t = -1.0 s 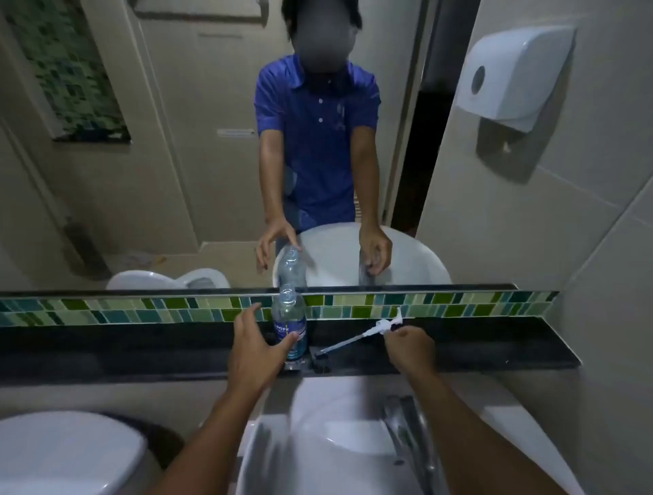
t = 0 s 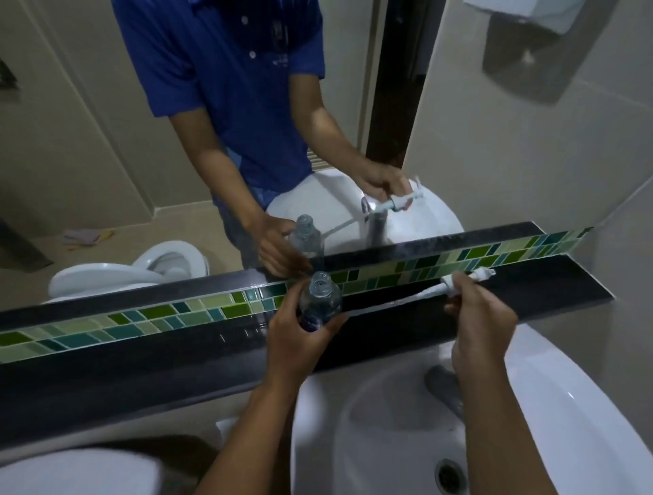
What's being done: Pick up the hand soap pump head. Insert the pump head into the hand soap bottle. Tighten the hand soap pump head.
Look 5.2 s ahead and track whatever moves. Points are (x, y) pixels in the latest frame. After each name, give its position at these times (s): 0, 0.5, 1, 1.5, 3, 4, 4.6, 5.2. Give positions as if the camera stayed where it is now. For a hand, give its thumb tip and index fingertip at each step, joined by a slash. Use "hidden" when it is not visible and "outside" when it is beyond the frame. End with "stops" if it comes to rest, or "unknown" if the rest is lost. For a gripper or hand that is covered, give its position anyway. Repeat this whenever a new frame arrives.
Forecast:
white soap pump head with tube: (447, 286) (452, 246) (326, 234) (318, 273) (318, 273) stops
left hand: (351, 315)/(315, 277) (344, 322)/(313, 281) (346, 322)/(314, 281) (339, 322)/(320, 285) (343, 322)/(318, 279) (339, 323)/(318, 284) stops
right hand: (456, 273)/(446, 285) (470, 230)/(461, 238) (321, 236)/(325, 230) (304, 289)/(311, 254) (316, 288)/(326, 266) (312, 291)/(327, 259) (313, 290)/(327, 259) (317, 291)/(321, 259)

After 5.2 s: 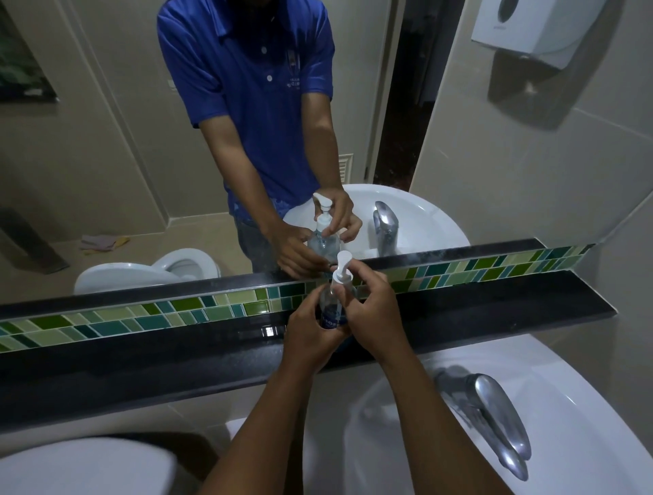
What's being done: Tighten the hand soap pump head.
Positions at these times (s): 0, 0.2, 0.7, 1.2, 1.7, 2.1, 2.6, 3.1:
white soap pump head with tube: (343, 272) (345, 273) (348, 275) (348, 275) (347, 275) (348, 274) (352, 276) (419, 266)
clear hand soap bottle: (333, 307) (334, 307) (334, 309) (336, 310) (338, 309) (338, 308) (341, 314) (404, 304)
left hand: (354, 316)/(338, 283) (357, 320)/(337, 287) (356, 320)/(340, 292) (358, 322)/(340, 292) (364, 321)/(341, 282) (361, 321)/(342, 286) (361, 331)/(347, 292) (412, 319)/(401, 282)
right hand: (338, 286)/(341, 258) (328, 286)/(345, 267) (322, 280)/(350, 270) (328, 282)/(348, 265) (340, 282)/(345, 265) (337, 283)/(345, 266) (340, 291)/(347, 272) (405, 281)/(409, 267)

